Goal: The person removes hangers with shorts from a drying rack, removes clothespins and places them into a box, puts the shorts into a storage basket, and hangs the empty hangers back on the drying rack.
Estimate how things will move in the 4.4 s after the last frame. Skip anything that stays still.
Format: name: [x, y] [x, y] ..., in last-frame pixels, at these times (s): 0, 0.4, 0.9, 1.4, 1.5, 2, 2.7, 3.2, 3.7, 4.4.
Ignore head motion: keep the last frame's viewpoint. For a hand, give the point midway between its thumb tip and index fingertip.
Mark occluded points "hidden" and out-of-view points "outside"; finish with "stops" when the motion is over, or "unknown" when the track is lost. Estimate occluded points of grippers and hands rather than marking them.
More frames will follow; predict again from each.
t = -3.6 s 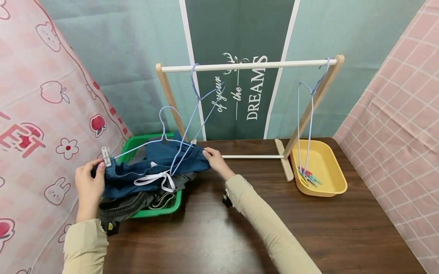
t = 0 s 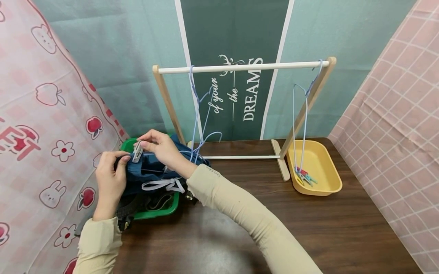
grey clothespin: [137, 153] [139, 152] [151, 133] [177, 114] [186, 108] [227, 94] [291, 89] [312, 124] [325, 145] [305, 174]
light blue wire hanger: [185, 153] [188, 155] [186, 149] [177, 147] [175, 147] [168, 146] [164, 145] stops
left hand: [129, 154] [130, 154] [118, 156] [109, 158] [109, 158] [104, 160] [96, 162] stops
right hand: [140, 142] [143, 140] [160, 124] [187, 107] [196, 103] [239, 89] [307, 85] unknown

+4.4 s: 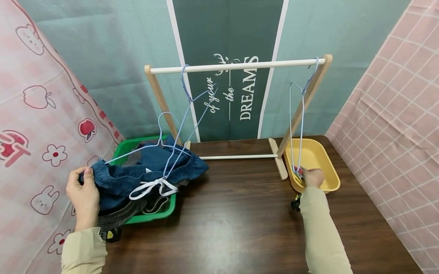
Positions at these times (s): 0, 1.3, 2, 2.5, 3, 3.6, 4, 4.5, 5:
light blue wire hanger: [158, 147] [160, 148] [159, 148] [160, 149] [161, 152] [159, 152] [158, 151] [154, 152] [148, 151]
left hand: [90, 167] [91, 168] [88, 171] [88, 172] [87, 172] [93, 171] [114, 162] [121, 168] [115, 168]
right hand: [315, 174] [289, 165] [206, 157] [194, 158] [193, 162] [194, 160] [194, 159] [191, 157] [188, 154]

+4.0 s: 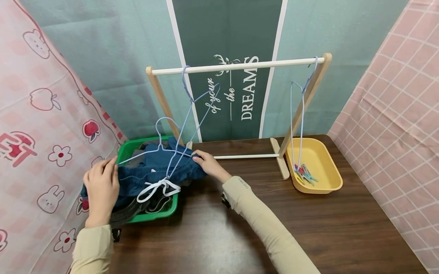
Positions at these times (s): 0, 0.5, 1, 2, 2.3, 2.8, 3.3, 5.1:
light blue wire hanger: [160, 151] [155, 152] [150, 151] [139, 151] [138, 150] [137, 149] [133, 150] [128, 150]
left hand: [116, 162] [123, 167] [117, 168] [105, 169] [106, 169] [109, 166] [104, 167] [100, 168]
right hand: [195, 158] [192, 157] [189, 154] [190, 148] [190, 146] [191, 144] [192, 140] [200, 140]

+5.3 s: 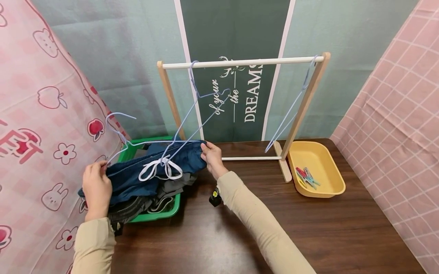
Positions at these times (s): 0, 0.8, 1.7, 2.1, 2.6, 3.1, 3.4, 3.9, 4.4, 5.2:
light blue wire hanger: [130, 147] [120, 150] [114, 141] [99, 140] [117, 136] [129, 134] [142, 140] [136, 138] [135, 132] [100, 120]
left hand: [104, 165] [93, 167] [90, 166] [83, 170] [101, 164] [119, 162] [123, 160] [119, 161] [115, 156] [101, 151]

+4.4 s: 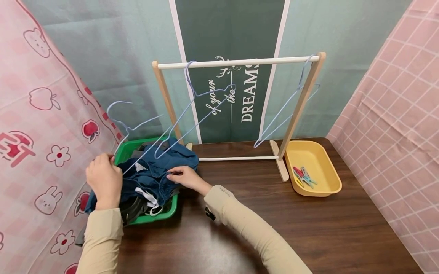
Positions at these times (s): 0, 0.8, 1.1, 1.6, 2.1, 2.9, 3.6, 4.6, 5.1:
light blue wire hanger: [130, 133] [94, 121] [95, 118] [99, 114] [109, 116] [163, 119] [191, 124] [216, 116] [220, 114]
left hand: [110, 158] [95, 153] [97, 149] [99, 145] [103, 144] [145, 146] [175, 151] [209, 148] [216, 141]
right hand: [169, 177] [193, 161] [223, 153] [280, 143] [303, 118] [303, 115] stops

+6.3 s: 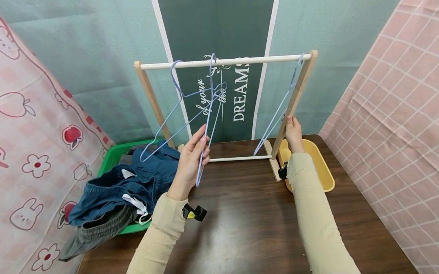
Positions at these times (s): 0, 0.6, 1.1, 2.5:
left hand: [208, 131] [209, 128] [209, 131] [193, 141]

